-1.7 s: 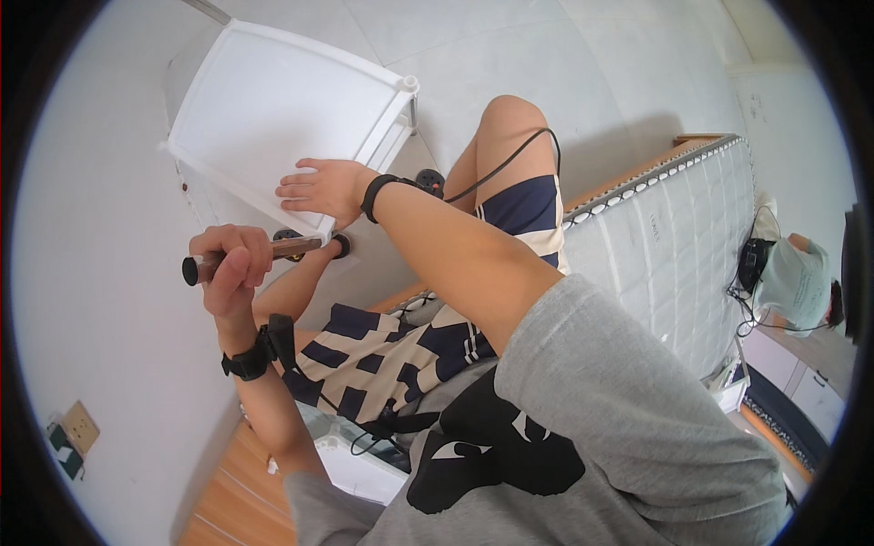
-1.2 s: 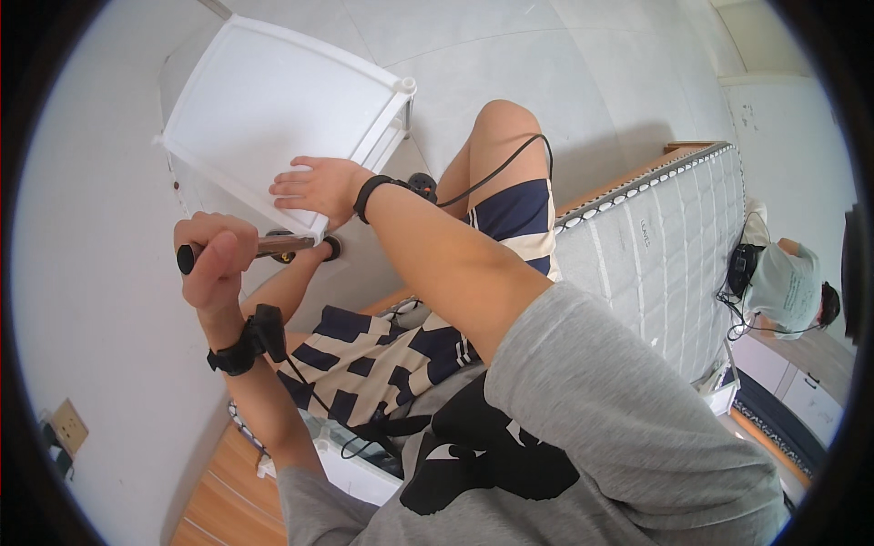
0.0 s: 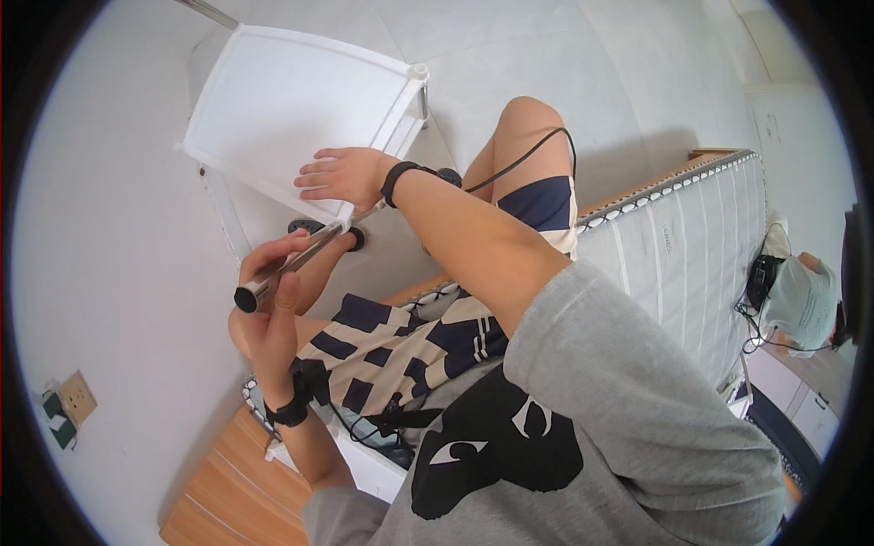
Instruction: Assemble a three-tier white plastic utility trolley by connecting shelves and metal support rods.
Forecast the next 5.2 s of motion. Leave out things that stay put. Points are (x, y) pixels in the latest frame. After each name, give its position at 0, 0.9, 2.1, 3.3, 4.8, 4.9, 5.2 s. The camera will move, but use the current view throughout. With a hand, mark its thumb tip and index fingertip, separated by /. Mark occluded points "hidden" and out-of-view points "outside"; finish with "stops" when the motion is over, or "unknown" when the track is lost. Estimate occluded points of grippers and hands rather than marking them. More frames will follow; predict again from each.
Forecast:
white plastic trolley: (300, 120) (315, 114) (347, 124) (328, 106) (304, 118) (308, 115) (323, 82)
metal support rod: (291, 263) (295, 286) (258, 472) (329, 501) stops
left hand: (288, 275)/(281, 245) (296, 292)/(279, 283) (235, 466)/(227, 458) (325, 420)/(309, 414) (360, 371)/(347, 359) (360, 371)/(348, 358) (364, 359)/(353, 345)
right hand: (352, 207)/(305, 195) (353, 218)/(307, 194) (357, 211)/(317, 177) (450, 151)/(443, 143) (404, 151)/(391, 125) (400, 151)/(389, 124) (346, 164)/(356, 138)

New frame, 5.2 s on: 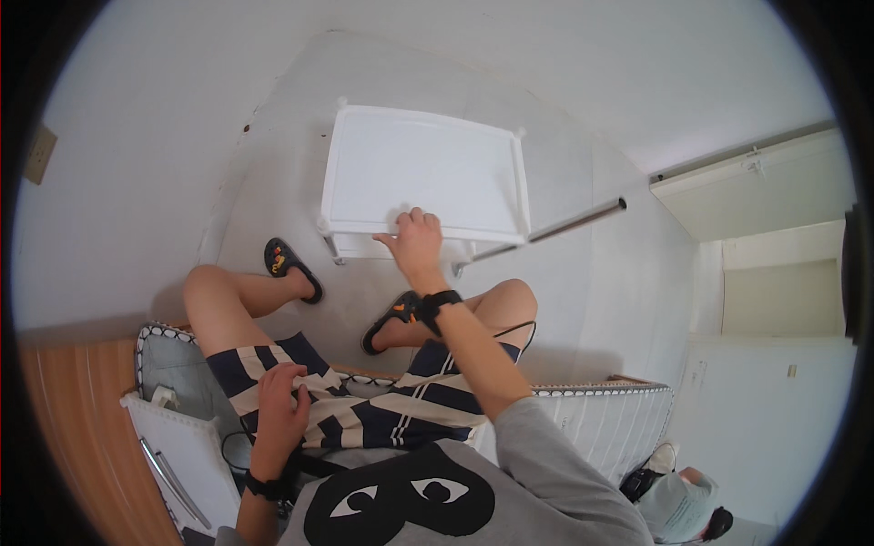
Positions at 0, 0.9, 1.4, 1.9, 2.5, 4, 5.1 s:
white plastic trolley: (425, 177) (376, 184) (376, 184) (376, 184) (376, 184) (344, 187) (342, 192)
metal support rod: (576, 221) (565, 265) (515, 252) (502, 236) (507, 261) (521, 240) (524, 245)
left hand: (302, 389)/(303, 372) (319, 381)/(322, 368) (328, 364)/(332, 353) (359, 358)/(360, 350) (363, 367)/(365, 355) (407, 253)/(410, 233) (422, 249)/(418, 229)
right hand: (380, 240)/(401, 229) (596, 246)/(596, 233) (511, 239)/(515, 258) (512, 197)/(514, 227) (508, 238)/(508, 247) (557, 231)/(556, 214) (567, 238)/(555, 219)

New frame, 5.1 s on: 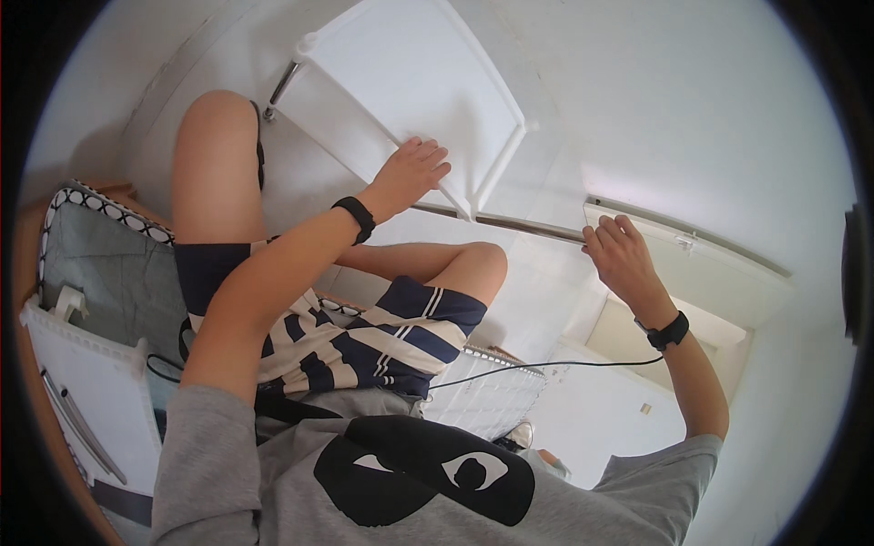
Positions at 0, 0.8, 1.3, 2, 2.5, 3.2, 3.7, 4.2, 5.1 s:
right hand: (590, 248)/(591, 231) (585, 247)/(587, 239) (613, 256)/(611, 253) (609, 216)/(584, 232) (596, 214)/(585, 233) (588, 217)/(587, 218) (579, 242)/(588, 228) (559, 226)/(571, 251) (560, 241)/(580, 235)

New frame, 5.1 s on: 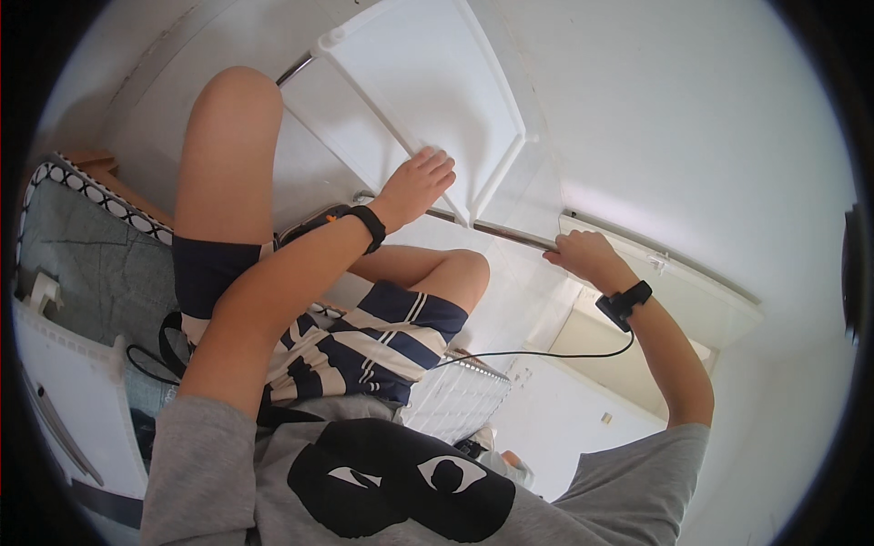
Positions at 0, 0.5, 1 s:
right hand: (547, 259)/(566, 255) (565, 240)/(586, 263) (590, 248)/(600, 275)

